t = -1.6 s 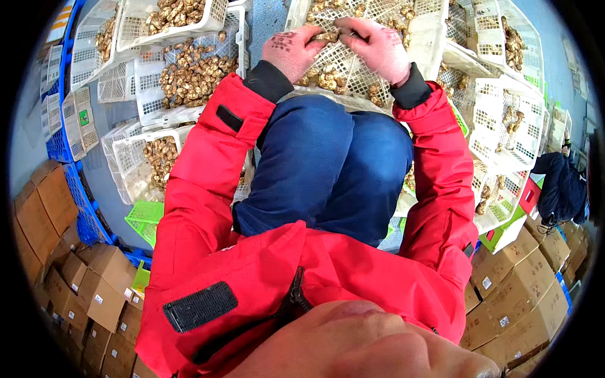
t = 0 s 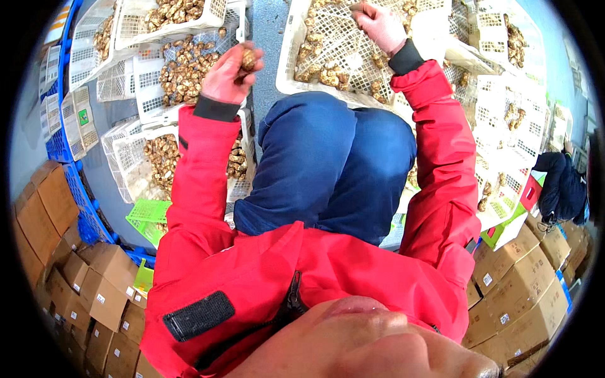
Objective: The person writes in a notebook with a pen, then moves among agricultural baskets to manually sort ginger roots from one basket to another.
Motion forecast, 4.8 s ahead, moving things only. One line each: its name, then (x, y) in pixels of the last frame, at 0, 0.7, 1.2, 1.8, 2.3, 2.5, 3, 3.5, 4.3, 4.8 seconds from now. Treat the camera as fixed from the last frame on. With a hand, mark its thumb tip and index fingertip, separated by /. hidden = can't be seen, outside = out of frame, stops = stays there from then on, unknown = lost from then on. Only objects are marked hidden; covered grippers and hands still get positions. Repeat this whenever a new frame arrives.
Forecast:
small tan ginger root: (357, 9) (317, 18) (230, 62) (166, 148) hidden hidden hidden hidden hidden hidden
pale-tipped ginger root: hidden hidden hidden (369, 14) (291, 34) (297, 24) (278, 34) hidden hidden hidden
small tan ginger root: hidden hidden hidden hidden hidden hidden (418, 21) (290, 37) (175, 140) (126, 184)
dark brown ginger root: hidden hidden hidden hidden hidden hidden hidden hidden (392, 19) outside
left hand: (233, 50)/(249, 44) (265, 47)/(275, 41) (222, 61)/(232, 52) (166, 155)/(165, 148) (281, 26)/(304, 39) (294, 30)/(304, 29) (275, 40)/(288, 36) (178, 122)/(176, 102) (164, 143)/(169, 133) (121, 195)/(122, 181)
right hand: (355, 19)/(351, 13) (317, 22)/(318, 7) (413, 24)/(413, 19) (379, 20)/(378, 4) (299, 43)/(287, 14) (352, 4)/outside (411, 21)/(413, 18) (289, 50)/(281, 30) (386, 15)/(392, 10) outside

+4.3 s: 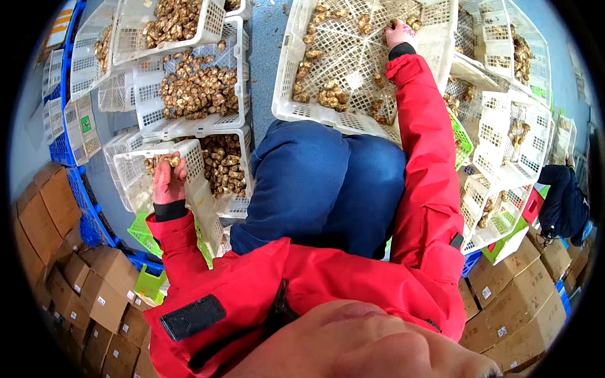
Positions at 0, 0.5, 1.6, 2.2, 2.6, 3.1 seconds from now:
small tan ginger root: (172, 162) (126, 204) hidden hidden hidden hidden
dark brown ginger root: (389, 29) outside (161, 254) hidden hidden hidden
left hand: (161, 166)/(166, 155) (122, 215)/(122, 201) (144, 251)/(148, 250) (111, 210)/(113, 189) (313, 59)/(329, 62) (314, 58)/(326, 61)
right hand: (383, 25)/(389, 19) outside (155, 259)/(138, 253) (506, 88)/(500, 75) (406, 56)/(410, 57) (403, 58)/(402, 58)

